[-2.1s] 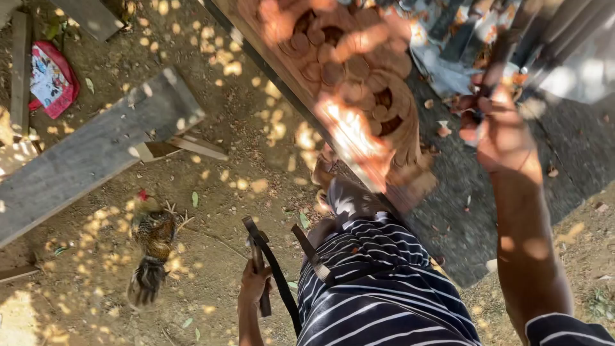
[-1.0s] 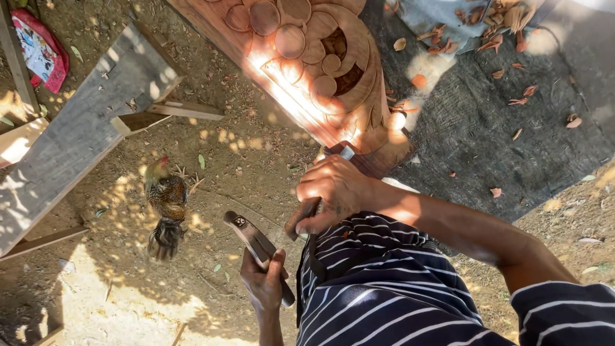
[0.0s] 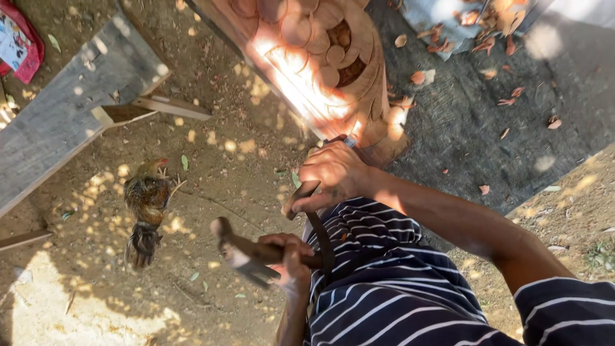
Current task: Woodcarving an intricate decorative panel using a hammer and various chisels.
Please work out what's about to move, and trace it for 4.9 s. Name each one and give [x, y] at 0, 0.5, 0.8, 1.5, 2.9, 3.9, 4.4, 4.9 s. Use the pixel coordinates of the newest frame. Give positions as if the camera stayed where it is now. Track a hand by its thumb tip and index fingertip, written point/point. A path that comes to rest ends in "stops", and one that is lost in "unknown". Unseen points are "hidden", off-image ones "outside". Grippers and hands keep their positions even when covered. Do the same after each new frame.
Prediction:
claw hammer with wooden handle: [256, 253] [265, 238] [260, 242] [253, 242] [245, 256] [288, 224] [298, 208] [267, 245]
wood-handled chisel: [317, 180] [322, 170] [321, 168] [322, 196] [327, 175] [329, 174] [333, 166] [330, 176]
left hand: [290, 236]/[281, 235] [294, 223]/[299, 227] [298, 224]/[297, 226] [277, 243]/[279, 241] [282, 245]/[278, 239] [320, 217]/[315, 214] [304, 228]/[300, 222] [301, 240]/[295, 233]
right hand: [299, 205]/[321, 180] [298, 203]/[318, 183] [298, 198]/[324, 175] [298, 235]/[321, 210] [299, 190]/[332, 183] [308, 168]/[321, 166] [312, 164]/[331, 173] [307, 182]/[324, 178]

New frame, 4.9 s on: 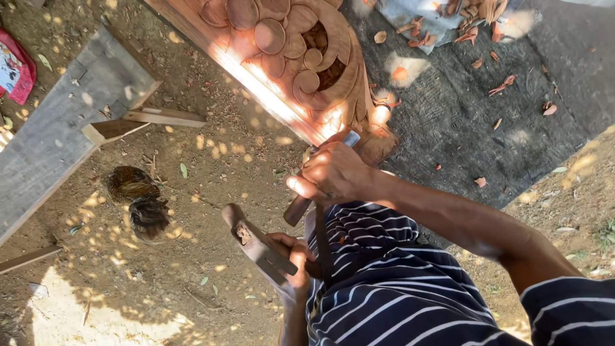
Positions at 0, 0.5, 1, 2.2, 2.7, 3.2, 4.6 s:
claw hammer with wooden handle: [264, 252] [269, 240] [283, 228] [250, 258] [268, 268] [272, 266] [307, 231]
wood-handled chisel: [321, 179] [321, 168] [326, 166] [309, 183] [310, 184] [317, 173] [324, 180]
left hand: [299, 245]/[292, 237] [304, 229]/[301, 227] [316, 233]/[314, 226] [275, 255]/[270, 251] [304, 251]/[292, 242] [273, 258]/[293, 253] [323, 232]/[317, 239]
right hand: [298, 186]/[315, 181] [296, 169]/[318, 180] [302, 166]/[321, 174] [285, 189]/[311, 190] [290, 185]/[314, 184] [296, 189]/[309, 184] [302, 183]/[326, 180]

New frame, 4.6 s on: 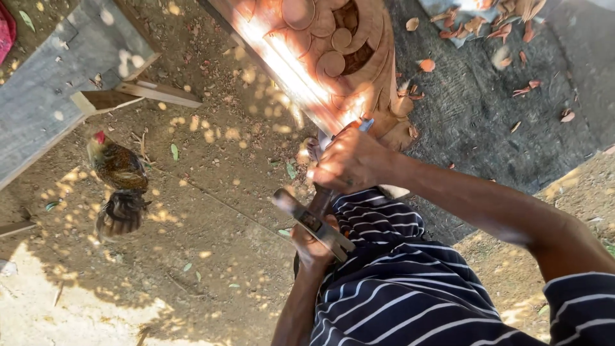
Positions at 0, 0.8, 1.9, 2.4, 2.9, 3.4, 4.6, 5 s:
claw hammer with wooden handle: [312, 224] [264, 255] [272, 248] [264, 241] [224, 255] [243, 244] [242, 265] [285, 248]
wood-handled chisel: [338, 173] [316, 184] [323, 180] [317, 165] [314, 172] [317, 162] [321, 180] [321, 173]
left hand: [329, 225]/[322, 232] [295, 239]/[290, 244] [304, 250]/[295, 237] [301, 221]/[296, 227] [266, 246]/[256, 241] [287, 234]/[281, 233] [284, 258]/[275, 256] [316, 230]/[306, 233]
right hand: [315, 175]/[339, 174] [292, 191]/[320, 190] [300, 179]/[314, 179] [293, 166]/[320, 172] [290, 166]/[316, 174] [294, 156]/[319, 166] [298, 188]/[324, 186] [300, 184]/[323, 178]

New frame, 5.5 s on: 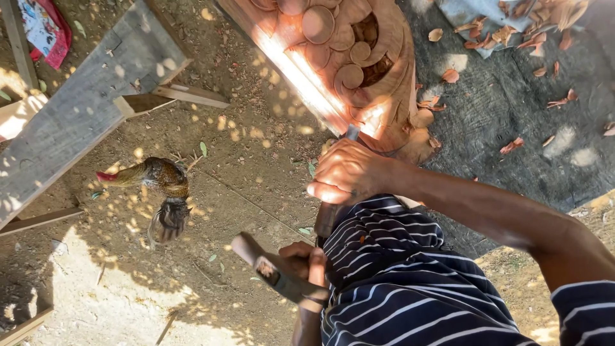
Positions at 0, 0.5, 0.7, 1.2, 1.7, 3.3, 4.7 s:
claw hammer with wooden handle: [282, 275] [306, 245] [308, 235] [296, 276] [306, 277] [278, 255] [245, 239]
wood-handled chisel: [336, 183] [334, 174] [342, 179] [333, 190] [336, 182] [325, 176] [320, 171]
left hand: [319, 246]/[307, 247] [337, 227]/[328, 234] [336, 239]/[322, 244] [327, 247]/[318, 252] [331, 242]/[324, 239] [271, 247]/[273, 249] [277, 236]/[277, 231]
right hand: [314, 193]/[339, 187] [314, 184]/[336, 186] [322, 189]/[344, 188] [312, 199]/[336, 191] [315, 197]/[331, 187] [302, 180]/[327, 185] [294, 176]/[322, 181]

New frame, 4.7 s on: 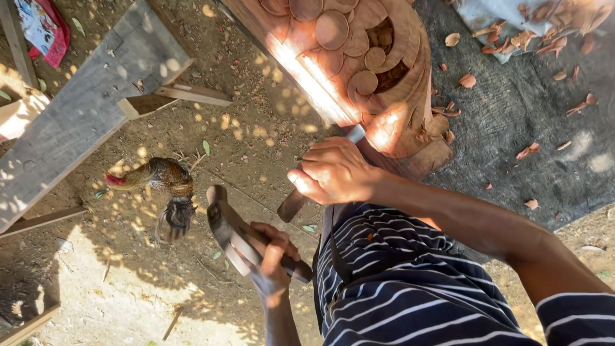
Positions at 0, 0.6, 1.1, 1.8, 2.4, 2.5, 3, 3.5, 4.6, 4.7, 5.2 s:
claw hammer with wooden handle: [247, 240] [276, 241] [294, 230] [296, 244] [269, 239] [294, 227] [246, 246] [291, 210] [285, 181] [276, 200] [275, 207]
wood-handled chisel: [322, 173] [323, 164] [323, 167] [347, 178] [323, 160] [322, 161] [318, 152] [333, 149] [327, 138] [333, 147] [319, 157]
left hand: [279, 237]/[279, 232] [307, 235]/[303, 232] [310, 240]/[303, 239] [318, 242]/[312, 235] [308, 233]/[305, 228] [317, 228]/[313, 224] [287, 228]/[283, 226] [315, 210]/[313, 210] [314, 194]/[305, 189] [299, 208]/[296, 206] [285, 218]/[281, 215]
right hand: [296, 178]/[324, 183] [297, 165]/[323, 171] [298, 171]/[322, 173] [320, 192]/[346, 187] [298, 163]/[326, 168] [299, 159]/[326, 162] [294, 149]/[325, 161] [309, 141]/[331, 153] [308, 132]/[328, 142] [308, 153]/[320, 160] [303, 158]/[319, 162]

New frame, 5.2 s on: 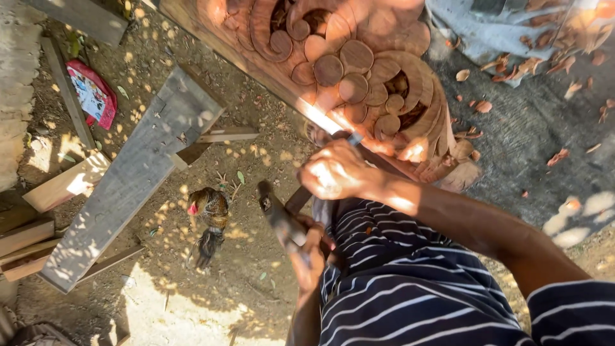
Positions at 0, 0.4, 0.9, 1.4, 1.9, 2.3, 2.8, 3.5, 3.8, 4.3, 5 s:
claw hammer with wooden handle: [288, 224] [277, 233] [297, 213] [244, 233] [265, 249] [306, 221] [275, 242] [241, 234] [264, 221] [225, 233] [256, 216]
wood-handled chisel: [323, 173] [331, 167] [332, 160] [344, 142] [329, 171] [339, 169] [324, 166] [319, 157] [318, 152] [311, 155] [313, 146]
left hand: [298, 234]/[294, 230] [303, 230]/[309, 233] [316, 234]/[317, 230] [271, 243]/[271, 229] [292, 250]/[287, 241] [330, 239]/[319, 224] [310, 236]/[307, 224] [279, 234]/[274, 229] [314, 216]/[308, 219] [261, 232]/[252, 227] [296, 212]/[291, 208]
right hand: [308, 176]/[323, 178] [309, 169]/[336, 173] [311, 166]/[333, 170] [324, 135]/[333, 153] [308, 173]/[333, 177] [316, 173]/[342, 178] [305, 168]/[326, 173] [299, 152]/[316, 163] [296, 153]/[314, 160] [289, 156]/[307, 165] [294, 140]/[320, 152]

